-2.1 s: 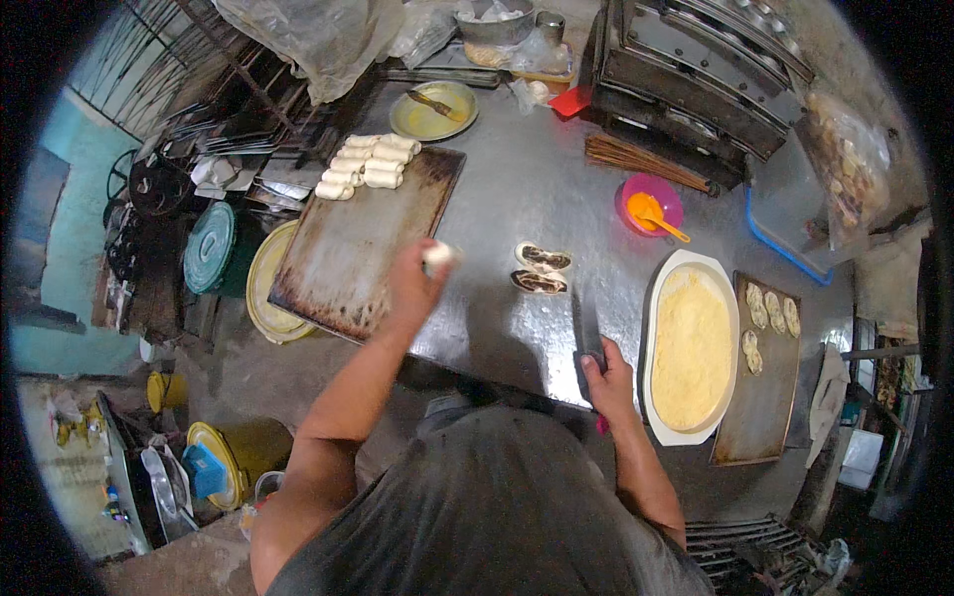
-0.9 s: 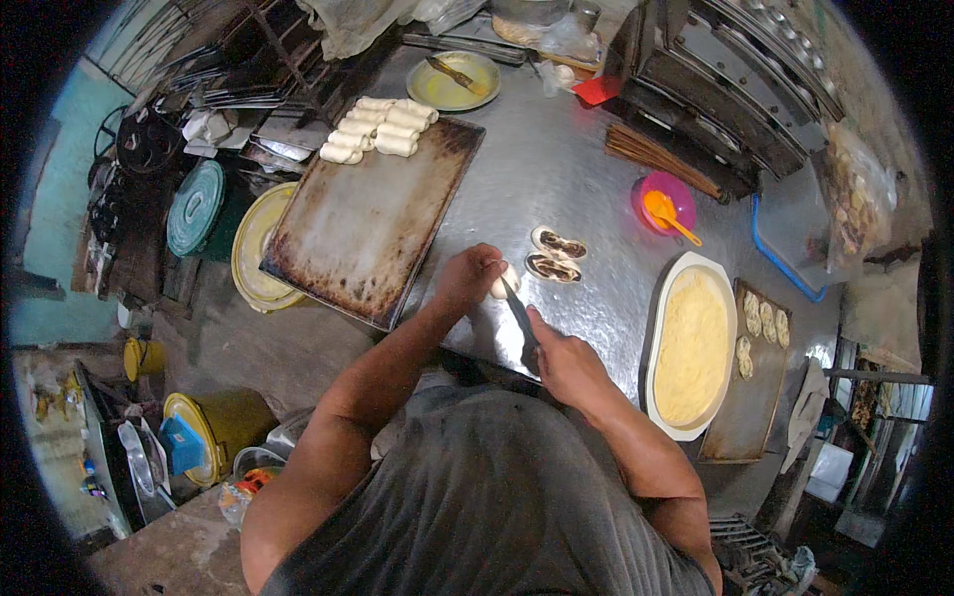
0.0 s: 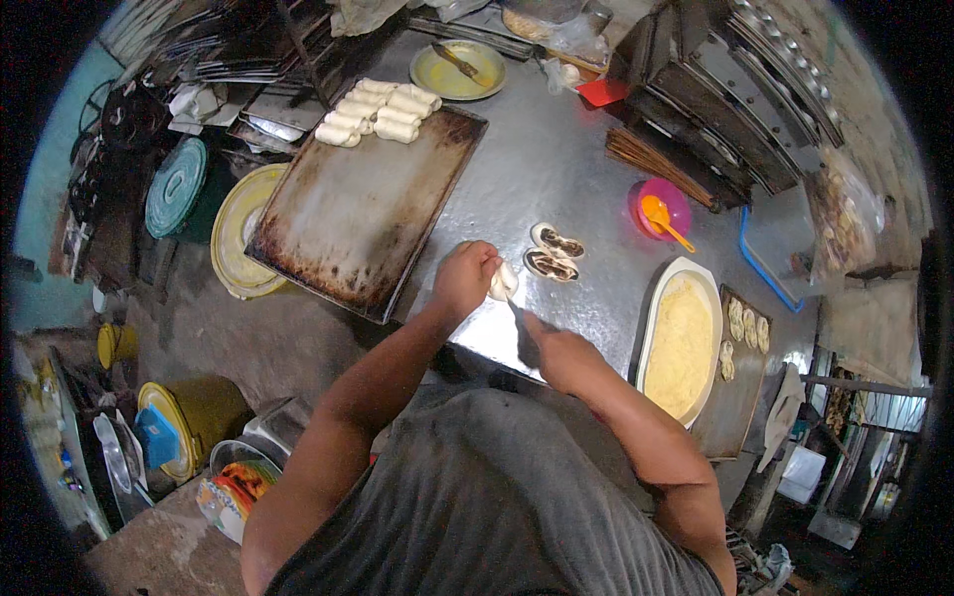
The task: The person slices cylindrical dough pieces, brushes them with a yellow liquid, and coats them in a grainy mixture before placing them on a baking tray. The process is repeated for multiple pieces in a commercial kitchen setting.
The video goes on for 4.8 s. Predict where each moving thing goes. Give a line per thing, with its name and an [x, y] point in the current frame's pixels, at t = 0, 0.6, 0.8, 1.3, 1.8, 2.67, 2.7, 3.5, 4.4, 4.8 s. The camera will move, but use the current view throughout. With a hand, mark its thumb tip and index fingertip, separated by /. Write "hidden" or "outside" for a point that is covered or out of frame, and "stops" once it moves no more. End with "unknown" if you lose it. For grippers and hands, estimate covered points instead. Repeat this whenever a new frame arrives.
pink-handled knife: [523, 322] [587, 306] [579, 299] [591, 302] [593, 300] [600, 334] [600, 336] [509, 343] [508, 350] [568, 344]
dark-filled dough piece: [502, 282] [556, 308] [540, 302] [556, 293] stops
dark-filled dough piece: [337, 136] [337, 136] [337, 136] [337, 136] [337, 136] [419, 251] [435, 274] [479, 302] [487, 312] [509, 307]
left hand: [496, 262]/[489, 254] [543, 295]/[541, 288] [519, 285]/[512, 269] [532, 281]/[527, 278] [511, 279]/[509, 277] [426, 244]/[422, 231] [443, 270]/[442, 256] [476, 286]/[468, 281] [485, 289]/[483, 285] [503, 311]/[498, 288]
right hand: [539, 346]/[527, 310] [563, 310]/[585, 283] [556, 312]/[574, 289] [575, 298]/[585, 288] [585, 300]/[598, 293] [587, 341]/[592, 332] [586, 342]/[592, 332] [532, 376]/[520, 332] [537, 387]/[515, 338] [543, 362]/[555, 342]

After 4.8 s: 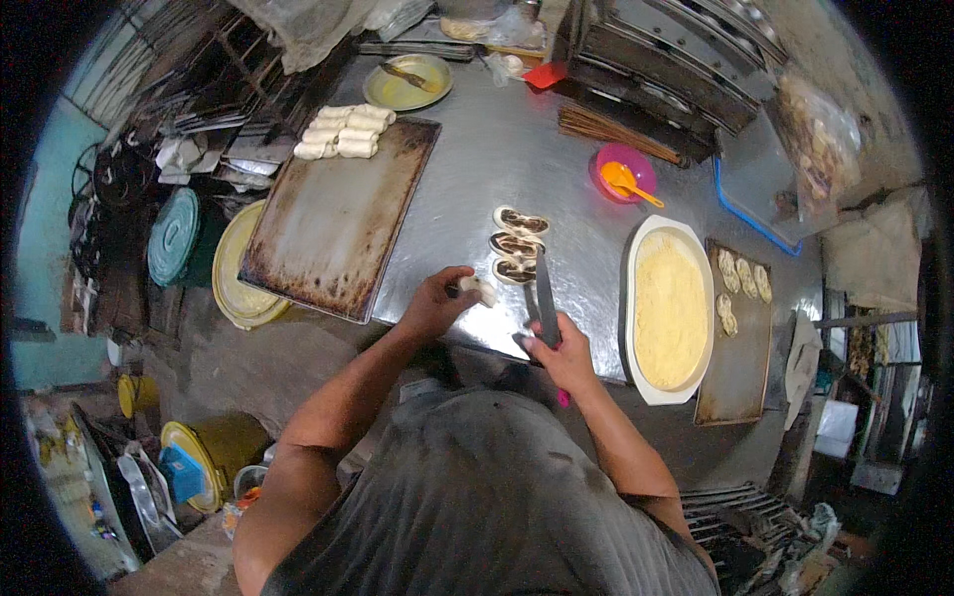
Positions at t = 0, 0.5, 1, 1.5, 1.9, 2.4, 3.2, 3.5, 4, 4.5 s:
pink-handled knife: [549, 319] [557, 297] [552, 288] [593, 300] [592, 318] [564, 319] [477, 329] [474, 325] [489, 349] [533, 330]
dark-filled dough piece: [479, 289] [527, 299] [519, 295] stops
dark-filled dough piece: [313, 150] [313, 150] [313, 150] [313, 150] [319, 155] [458, 300] [454, 296] [452, 297] [453, 298] [507, 328]
left hand: [479, 296]/[473, 276] [501, 298]/[495, 282] [477, 292]/[472, 284] [362, 171]/[364, 170] [317, 152]/[306, 158] [449, 322]/[454, 310] [454, 279]/[452, 278] [459, 283]/[457, 281] [460, 288]/[450, 269] [494, 320]/[496, 313]
right hand: [525, 340]/[536, 319] [541, 299]/[551, 288] [540, 296]/[554, 281] [578, 305]/[582, 300] [582, 313]/[585, 315] [560, 336]/[562, 325] [497, 361]/[485, 315] [498, 368]/[482, 316] [514, 384]/[488, 333] [512, 347]/[522, 324]

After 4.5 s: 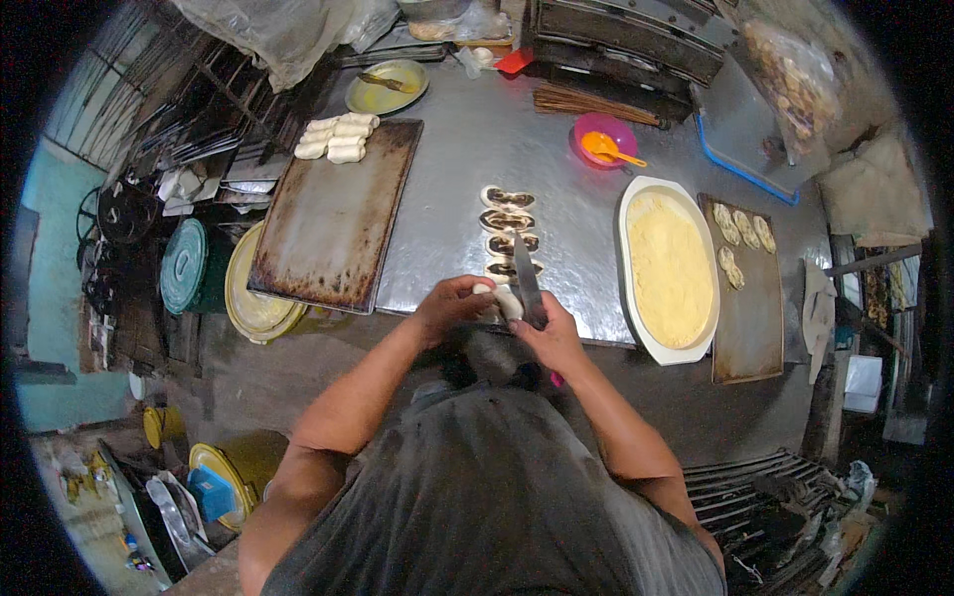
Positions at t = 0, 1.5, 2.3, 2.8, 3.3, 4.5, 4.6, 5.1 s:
pink-handled knife: [534, 302] [575, 291] [583, 226] stops
yellow pastry brush: [620, 155] [620, 155] [616, 159] [627, 118] [645, 144] [602, 171] [629, 149] [647, 153]
left hand: [492, 295]/[495, 290] [482, 297]/[480, 293] [443, 254]/[441, 246] [442, 255]/[439, 252] stops
right hand: [514, 321]/[521, 298] [566, 298]/[571, 283] [625, 168]/[632, 156] [621, 116]/[619, 116] [658, 149]/[649, 149] [606, 161]/[608, 166] [627, 141]/[628, 146] [657, 156]/[649, 155]

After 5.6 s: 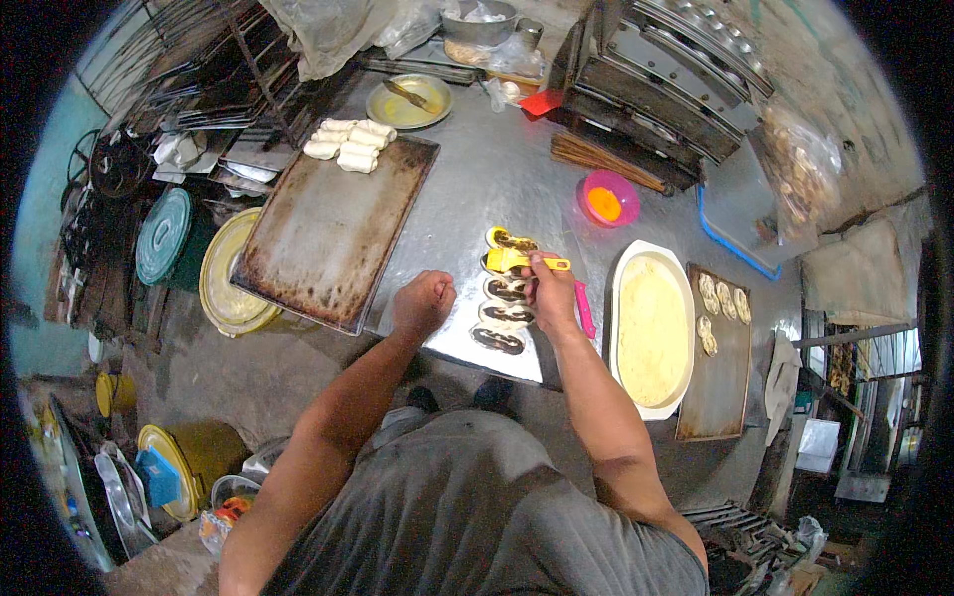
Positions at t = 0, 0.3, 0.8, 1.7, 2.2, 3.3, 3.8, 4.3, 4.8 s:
yellow pastry brush: [526, 261] [571, 270] [542, 275] [618, 231] [556, 296] [579, 247] [630, 213] [537, 311] [524, 312]
right hand: [534, 256]/[529, 256] [574, 265]/[571, 264] [546, 271]/[542, 270] [637, 244]/[633, 248] [566, 292]/[561, 291] [585, 235]/[584, 241] [641, 213]/[636, 212] [551, 303]/[546, 303] [531, 309]/[528, 308]

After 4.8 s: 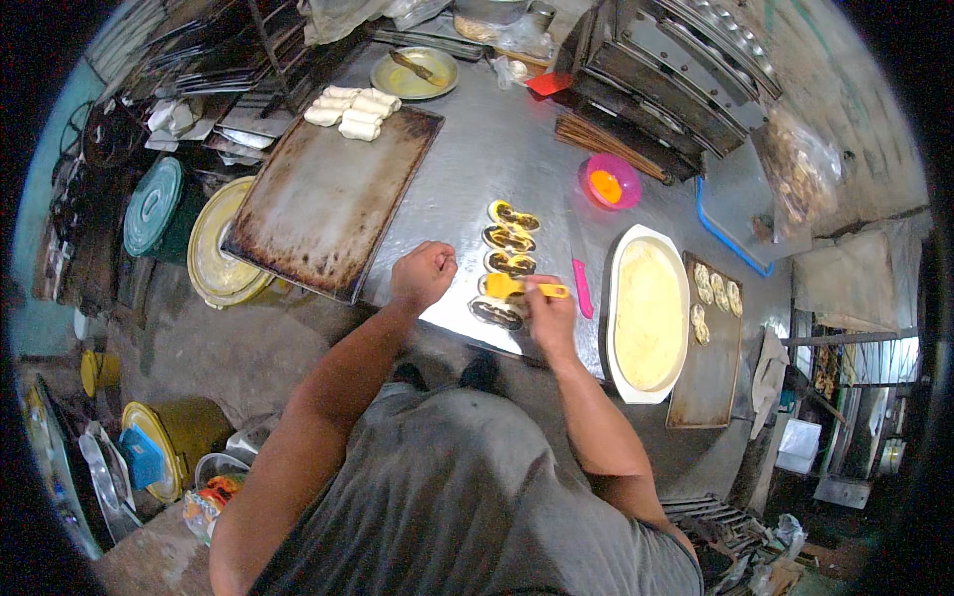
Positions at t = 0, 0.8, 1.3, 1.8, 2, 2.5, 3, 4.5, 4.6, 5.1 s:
yellow pastry brush: [523, 288] [534, 287] [613, 237] [640, 191] [642, 205] [515, 319] [507, 319] [622, 200] stops
dark-filled dough piece: [514, 216] [514, 216] [514, 216] [514, 216] [514, 216] [514, 216] [514, 216] [508, 224] [514, 224] [653, 306]
left hand: [449, 260]/[449, 253] [441, 259]/[436, 255] [434, 261]/[431, 256] [439, 261]/[436, 255] [442, 262]/[440, 255] [447, 262]/[446, 258] [450, 261]/[449, 255] [477, 224]/[480, 213] [483, 224]/[486, 214] [635, 285]/[616, 278]
right hand: [531, 285]/[527, 284] [533, 284]/[533, 284] [617, 236]/[612, 239] [649, 189]/[641, 190] [656, 219]/[647, 218] [527, 316]/[520, 314] [512, 317]/[511, 313] [523, 238]/[527, 232] [526, 236]/[532, 233] [669, 316]/[663, 332]

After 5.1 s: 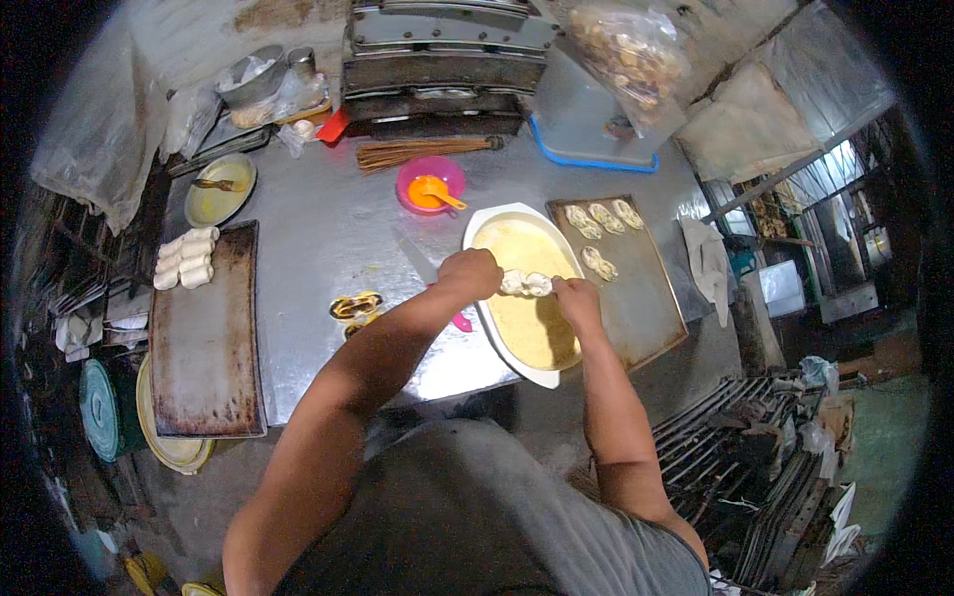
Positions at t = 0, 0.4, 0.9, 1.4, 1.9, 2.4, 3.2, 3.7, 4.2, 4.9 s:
dark-filled dough piece: [526, 283] [529, 290] [530, 283] [566, 271] [607, 261] [618, 257] stops
dark-filled dough piece: [356, 305] [356, 305] [356, 305] [356, 305] [356, 305] [356, 305] [441, 271] [532, 274] [533, 290] [634, 251]
left hand: [500, 271]/[480, 274] [504, 297]/[502, 286] [505, 285]/[504, 281] [542, 266]/[535, 273] [598, 248]/[588, 242] [467, 248]/[456, 235] [411, 277]/[415, 262] [513, 280]/[512, 273] [515, 309]/[515, 294] [622, 236]/[618, 233]
right hand: [553, 278]/[558, 295] [539, 297]/[536, 289] [538, 281]/[533, 278] [579, 269]/[568, 277] [605, 273]/[604, 274] [556, 277]/[554, 265] [463, 274]/[462, 268] [541, 281]/[534, 270] [543, 299]/[537, 295] [638, 256]/[633, 258]

